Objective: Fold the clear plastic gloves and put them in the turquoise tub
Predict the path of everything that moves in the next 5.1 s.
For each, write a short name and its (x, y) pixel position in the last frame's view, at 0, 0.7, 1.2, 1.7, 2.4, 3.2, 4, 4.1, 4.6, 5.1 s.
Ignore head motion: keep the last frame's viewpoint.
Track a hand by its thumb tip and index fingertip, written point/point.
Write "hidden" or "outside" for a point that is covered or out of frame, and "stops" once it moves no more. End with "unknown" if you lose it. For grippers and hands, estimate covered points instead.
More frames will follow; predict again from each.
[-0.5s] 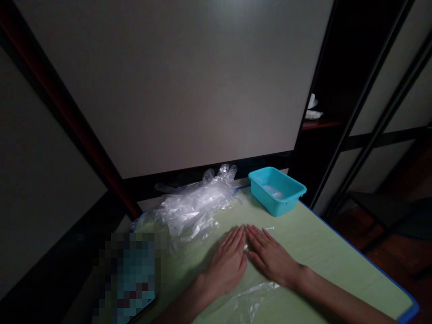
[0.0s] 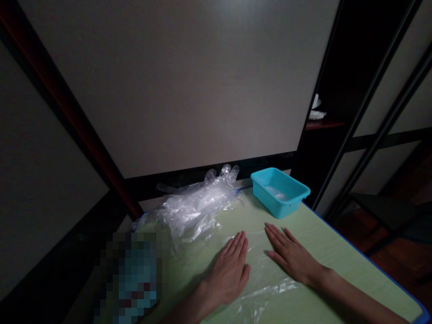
clear plastic glove: (255, 270) (256, 282) (251, 281) (253, 276) (246, 271) (247, 269) (252, 273) stops
left hand: (247, 267)/(250, 241) (234, 282)/(244, 276) (233, 279)/(236, 274) (234, 279)/(237, 278) (228, 273)/(227, 251) (256, 323)/(247, 273) outside/(247, 273) (256, 323)/(246, 271) stops
right hand: (270, 254)/(264, 229) outside outside outside (252, 279)/(252, 272) (257, 284)/(251, 268) (274, 290)/(269, 285) outside/(253, 288) outside/(251, 306) outside/(281, 304)

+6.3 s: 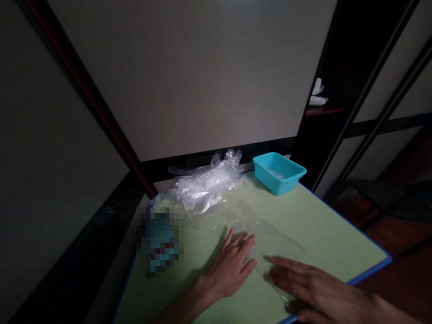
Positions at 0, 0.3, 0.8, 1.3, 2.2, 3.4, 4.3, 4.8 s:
clear plastic glove: (263, 245) (261, 250) (260, 252) (261, 252) (260, 253) (261, 249) (262, 227) (257, 224)
left hand: (256, 264)/(260, 240) (252, 259)/(257, 239) (236, 230)/(241, 231) (235, 220)/(242, 229) (244, 229)/(251, 236) (244, 227)/(250, 235) (248, 229)/(251, 232) (243, 218)/(247, 224)
right hand: (302, 322)/(270, 282) outside/(246, 288) (278, 236)/(270, 240) (289, 258)/(281, 262) (300, 301)/(314, 311) (302, 283)/(298, 290) (277, 207)/(279, 213) (275, 223)/(268, 201)

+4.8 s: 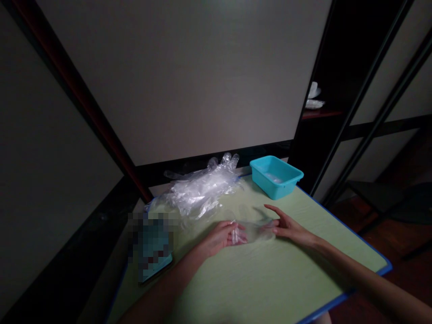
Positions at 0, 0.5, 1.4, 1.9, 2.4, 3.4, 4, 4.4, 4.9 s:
left hand: (239, 224)/(243, 230) (240, 225)/(243, 231) (238, 224)/(236, 216) (238, 216)/(235, 212) unknown
right hand: (272, 229)/(265, 206) (268, 232)/(260, 211) (265, 221)/(259, 215) (262, 216)/(260, 209) (262, 220)/(260, 211) (265, 216)/(260, 206) (275, 277)/(261, 239) (277, 280)/(264, 239) (274, 281)/(263, 239)

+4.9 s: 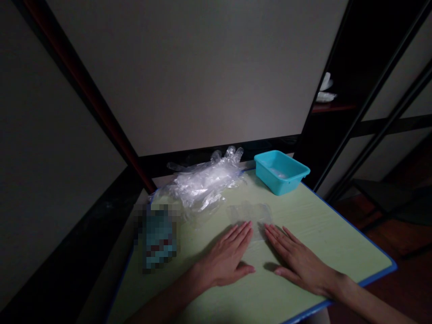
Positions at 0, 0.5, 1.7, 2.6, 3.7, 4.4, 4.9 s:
left hand: (254, 271)/(254, 231) (263, 279)/(260, 238) (240, 269)/(244, 234) (244, 268)/(248, 244) (243, 262)/(249, 239) (270, 254)/(277, 231) (270, 256)/(279, 235)
right hand: (274, 274)/(265, 234) (270, 284)/(260, 239) (277, 276)/(264, 239) unknown

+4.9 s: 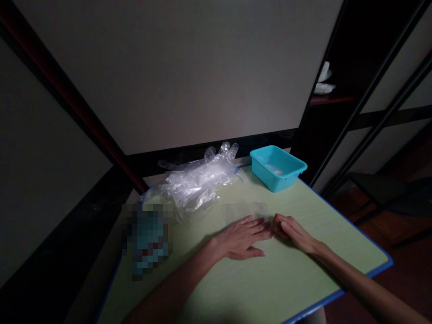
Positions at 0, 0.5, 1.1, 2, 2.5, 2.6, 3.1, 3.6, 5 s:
left hand: (265, 257)/(275, 234) (266, 258)/(274, 235) (265, 257)/(274, 233) (255, 259)/(263, 226) (222, 257)/(230, 238) (222, 258)/(230, 240) (219, 258)/(221, 250) (224, 261)/(229, 250) (222, 258)/(227, 252)
right hand: (281, 222)/(282, 234) (280, 225)/(280, 235) (285, 256)/(273, 246) (286, 256)/(273, 244) (282, 260)/(266, 240) (281, 260)/(266, 241) (281, 258)/(266, 240) (281, 258)/(266, 240) (283, 257)/(271, 246)

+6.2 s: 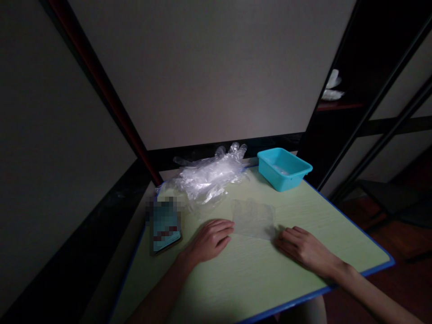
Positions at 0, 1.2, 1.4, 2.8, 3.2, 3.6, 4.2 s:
clear plastic glove: (254, 220) (253, 219) (255, 218) (257, 259) (254, 245) (255, 234) (254, 231)
left hand: (230, 238)/(236, 235) (230, 237)/(238, 236) (235, 238)/(239, 235) (237, 226)/(232, 231) (238, 218)/(237, 220) unknown
right hand: (281, 247)/(278, 246) (275, 241)/(270, 241) (278, 239)/(271, 239) (277, 231)/(281, 235) (269, 225)/(275, 229) (273, 226)/(281, 233) (279, 232)/(257, 202)

